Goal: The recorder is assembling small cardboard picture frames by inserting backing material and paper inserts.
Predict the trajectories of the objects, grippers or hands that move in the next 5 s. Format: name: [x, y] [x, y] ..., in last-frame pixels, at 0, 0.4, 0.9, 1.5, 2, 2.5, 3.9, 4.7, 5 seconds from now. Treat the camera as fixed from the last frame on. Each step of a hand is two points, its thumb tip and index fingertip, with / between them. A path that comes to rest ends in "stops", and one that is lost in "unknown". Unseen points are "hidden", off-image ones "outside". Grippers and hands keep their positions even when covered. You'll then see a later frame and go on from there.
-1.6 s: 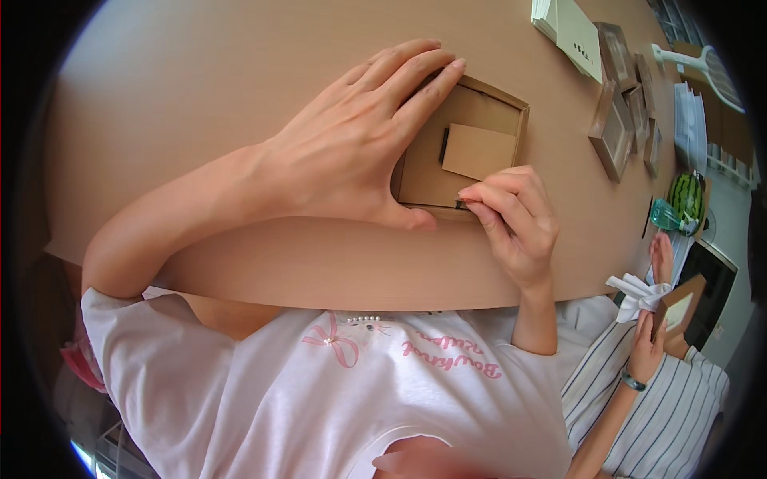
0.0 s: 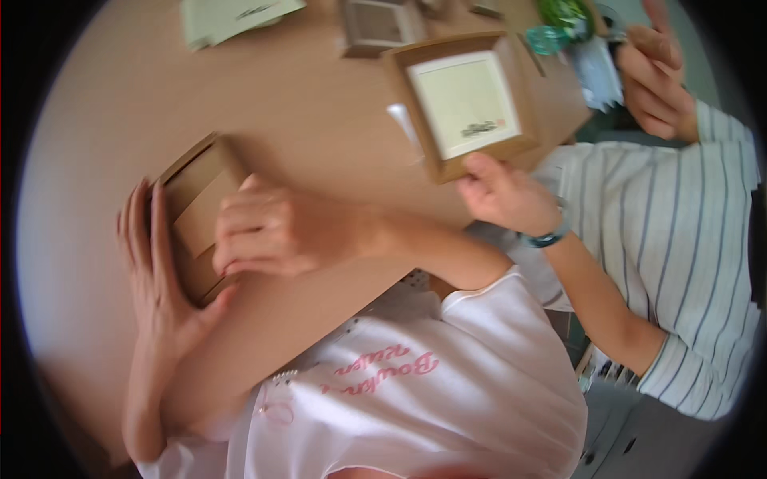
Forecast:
brown wooden picture frame: [201, 218] [212, 219] [190, 221] [222, 214] [216, 210] [223, 202] [209, 72] [233, 80] [214, 71]
cardboard backing with stand: [204, 218] [212, 219] [191, 221] [222, 214] [218, 208] [226, 201] hidden hidden hidden
small red and white prying tool: hidden [251, 267] [382, 161] [265, 217] [230, 247] [239, 258] [269, 138] [302, 179] [321, 187]
calligraphy card with white back: hidden hidden hidden hidden hidden hidden [209, 72] [231, 79] [214, 69]
white square window mat: hidden hidden hidden hidden hidden hidden [166, 101] [185, 107] [164, 102]
left hand: [231, 277]/[157, 185] [243, 271]/[161, 179] [205, 299]/[130, 213] [231, 271]/[174, 176] [250, 268]/[174, 169] [253, 262]/[178, 164] [123, 42]/[190, 94] [133, 47]/[209, 105] [100, 64]/[181, 89]
right hand: [231, 277]/[230, 270] [257, 268]/[248, 263] [388, 175]/[424, 93] [259, 219]/[253, 209] [236, 251]/[228, 243] [244, 256]/[231, 249] [264, 133]/[267, 53] [291, 175]/[292, 98] [309, 183]/[299, 134]

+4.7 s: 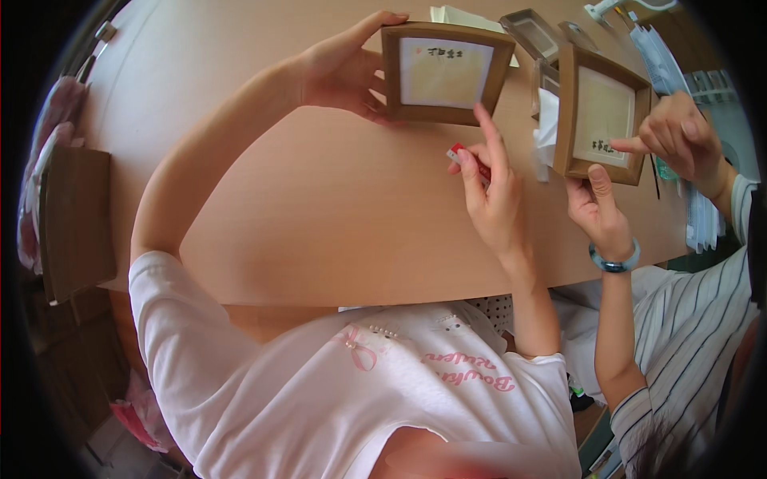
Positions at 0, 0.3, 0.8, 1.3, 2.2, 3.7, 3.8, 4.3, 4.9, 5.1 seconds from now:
brown wooden picture frame: [446, 74] [433, 63] [413, 57] [414, 60] [417, 64] [424, 89] [421, 97] [406, 160] [410, 163] [412, 164]
cardboard backing with stand: hidden hidden hidden hidden hidden [418, 80] [419, 79] [407, 153] stops
small red and white prying tool: [465, 159] [473, 174] [478, 170] [472, 175] [467, 182] hidden hidden [485, 182] stops
calligraphy card with white back: [445, 73] [434, 61] [416, 55] [417, 60] [421, 64] hidden hidden hidden hidden hidden
white square window mat: [407, 72] [393, 60] [379, 66] [375, 70] [377, 74] hidden hidden hidden hidden hidden
left hand: [398, 12]/[417, 83] [365, 5]/[404, 62] [350, 11]/[404, 62] [340, 10]/[406, 59] [345, 10]/[406, 63] [370, 72]/[375, 79] [370, 81]/[375, 80] [381, 220]/[402, 134] [380, 226]/[395, 108] [379, 225]/[397, 106]
right hand: [459, 152]/[480, 103] [466, 168]/[474, 131] [471, 171]/[476, 137] [463, 178]/[469, 145] [456, 183]/[462, 152] [468, 207]/[471, 174] [467, 213]/[472, 179] [456, 231]/[467, 178] [418, 181]/[414, 115] [426, 144]/[423, 116]

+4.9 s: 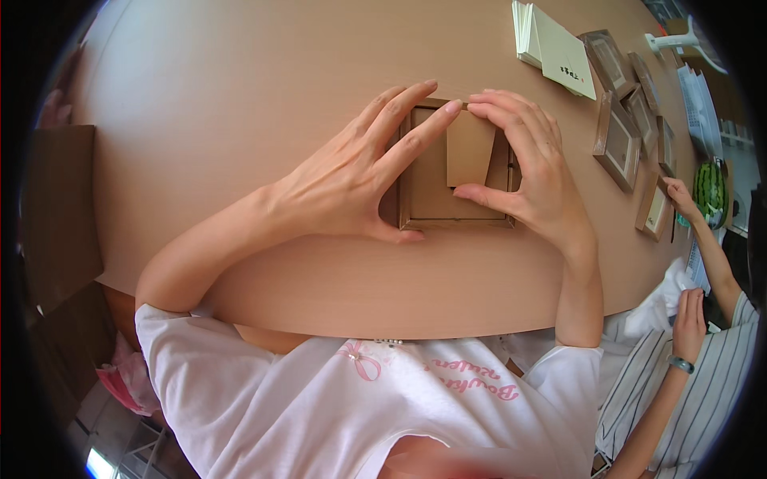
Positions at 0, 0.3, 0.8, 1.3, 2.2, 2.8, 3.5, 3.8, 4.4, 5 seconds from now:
brown wooden picture frame: [458, 165] [460, 167] [464, 165] [460, 166] [441, 187] [456, 195] [465, 202] [453, 201] [456, 168] [456, 168]
cardboard backing with stand: [460, 165] [463, 166] [556, 138] [586, 167] stops
calligraphy card with white back: hidden hidden [466, 165] [462, 166] [441, 187] [453, 197] [463, 208] [475, 204] [576, 201] [564, 186]
white square window mat: hidden hidden hidden hidden hidden hidden hidden [487, 149] [546, 199] [512, 169]
left hand: [411, 230]/[456, 102] [410, 228]/[460, 101] [419, 232]/[470, 101] [410, 245]/[459, 107] [390, 130]/[454, 62] [401, 245]/[485, 112] [420, 251]/[519, 128] [411, 247]/[503, 117] [431, 193]/[519, 97] [506, 184]/[497, 181]
right hand: [462, 188]/[475, 112] [483, 151]/[485, 115] [590, 111]/[583, 83] [578, 137]/[585, 114] [519, 235]/[519, 217] [492, 164]/[496, 147] [483, 163]/[495, 146] [516, 174]/[523, 156] [623, 199]/[619, 173] [622, 194]/[621, 179]

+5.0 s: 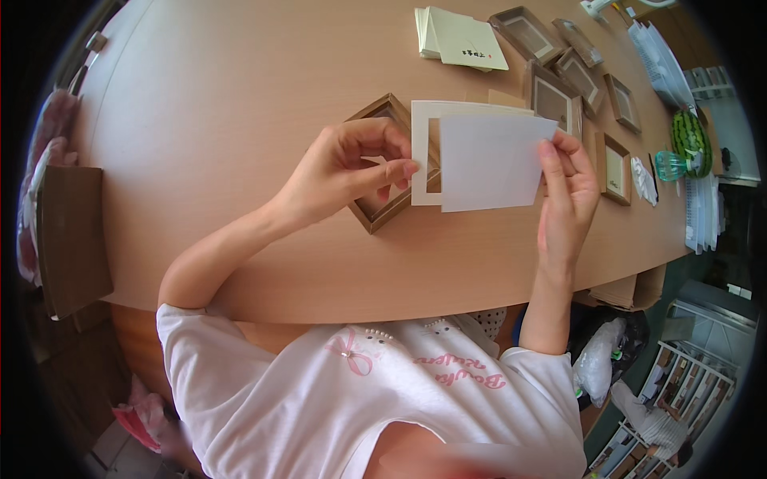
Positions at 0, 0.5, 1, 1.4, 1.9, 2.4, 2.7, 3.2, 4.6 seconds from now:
calligraphy card with white back: [494, 162] [547, 142] [518, 143] [523, 186] [420, 248] [442, 217] [426, 219] [434, 220] [598, 197]
white square window mat: [421, 153] [384, 129] [388, 129] [311, 143] [301, 188] [351, 186] [340, 184] stops
left hand: [412, 165]/[407, 167] [381, 134]/[381, 137] [385, 136]/[387, 137] [360, 139]/[371, 140] [382, 145]/[398, 149] [348, 184]/[350, 127] [353, 192]/[355, 138] [346, 165]/[355, 149] [378, 231]/[394, 170]
right hand: [549, 148]/[546, 134] [583, 144]/[578, 137] [552, 133]/[549, 128] [581, 184]/[581, 171] [442, 185]/[428, 178] [466, 170]/[461, 166] [456, 175]/[453, 166] [465, 178]/[462, 171] [597, 142]/[597, 147]

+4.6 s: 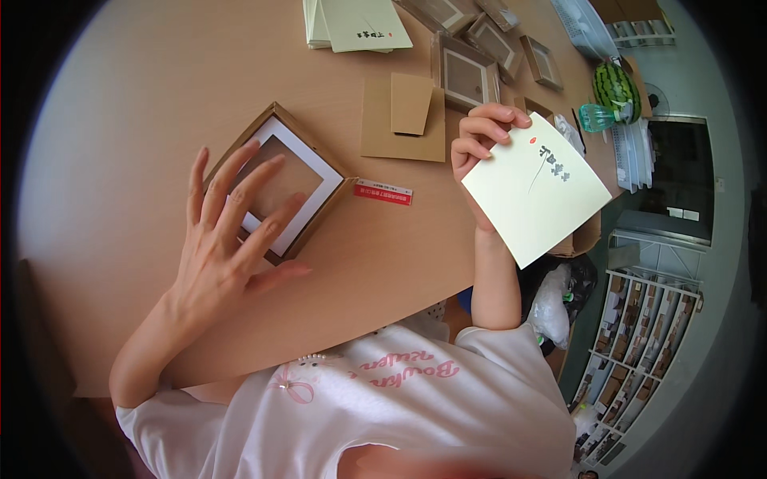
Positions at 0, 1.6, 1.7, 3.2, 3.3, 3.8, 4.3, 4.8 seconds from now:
brown wooden picture frame: [277, 182] [286, 193] [284, 194] [256, 213] [256, 213] [256, 213] [249, 204] [278, 192]
cardboard backing with stand: [404, 117] [404, 117] [404, 117] [461, 91] [334, 145] [295, 203] [305, 197] [286, 193]
calligraphy card with white back: [536, 189] [324, 155] [318, 167] [289, 177] stops
left hand: [298, 260]/[300, 193] [288, 269]/[225, 150] [287, 265]/[229, 149] [318, 273]/[299, 168] [317, 246]/[299, 141] [295, 203]/[303, 178] [278, 265]/[222, 122] [278, 255]/[253, 144]
right hand: [528, 121]/[529, 128] [374, 130]/[370, 119] [357, 145]/[352, 134] [492, 108]/[484, 99] [418, 157]/[406, 154] [334, 266]/[327, 166] [323, 252]/[342, 154] [305, 248]/[318, 152]

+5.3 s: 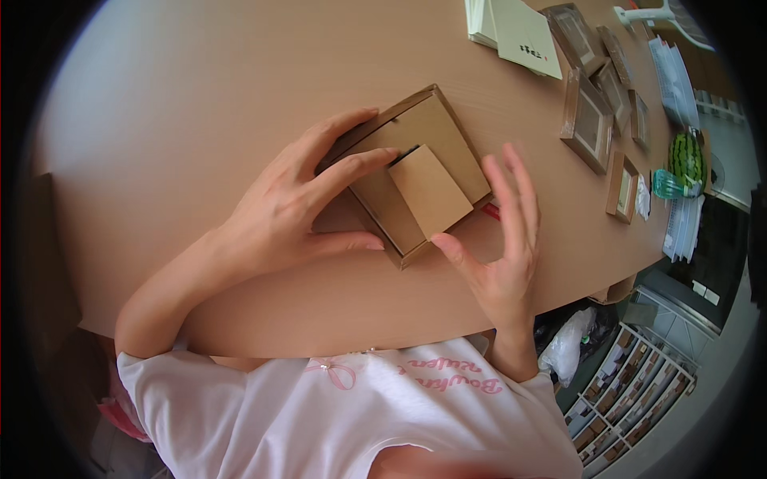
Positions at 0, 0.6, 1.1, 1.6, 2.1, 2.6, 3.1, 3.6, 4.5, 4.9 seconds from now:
brown wooden picture frame: [410, 176] [402, 183] [407, 184] [384, 197] [392, 205] [399, 211] [404, 211] [405, 212] [394, 215] [392, 218]
cardboard backing with stand: [412, 177] [418, 182] [447, 186] [416, 194] [415, 203] [413, 215] [434, 213] [434, 209] [411, 218] [413, 223]
small red and white prying tool: [491, 211] [491, 211] [491, 211] [491, 211] [491, 211] [498, 218] hidden hidden [543, 201] [488, 212]
left hand: [371, 249]/[394, 152] [358, 257]/[368, 166] [347, 252]/[352, 160] [338, 187]/[375, 161] [342, 186]/[390, 168] [414, 214]/[429, 163] [412, 221]/[435, 170] [412, 219]/[433, 174] [397, 202]/[435, 171] [392, 202]/[437, 164]
right hand: [433, 235]/[494, 158] [443, 227]/[451, 197] [460, 247]/[468, 221] [455, 226]/[455, 202] [508, 223]/[521, 187] [500, 227]/[509, 217] [449, 235]/[456, 189] [449, 230]/[457, 174] [529, 215]/[536, 195] [484, 220]/[494, 190]

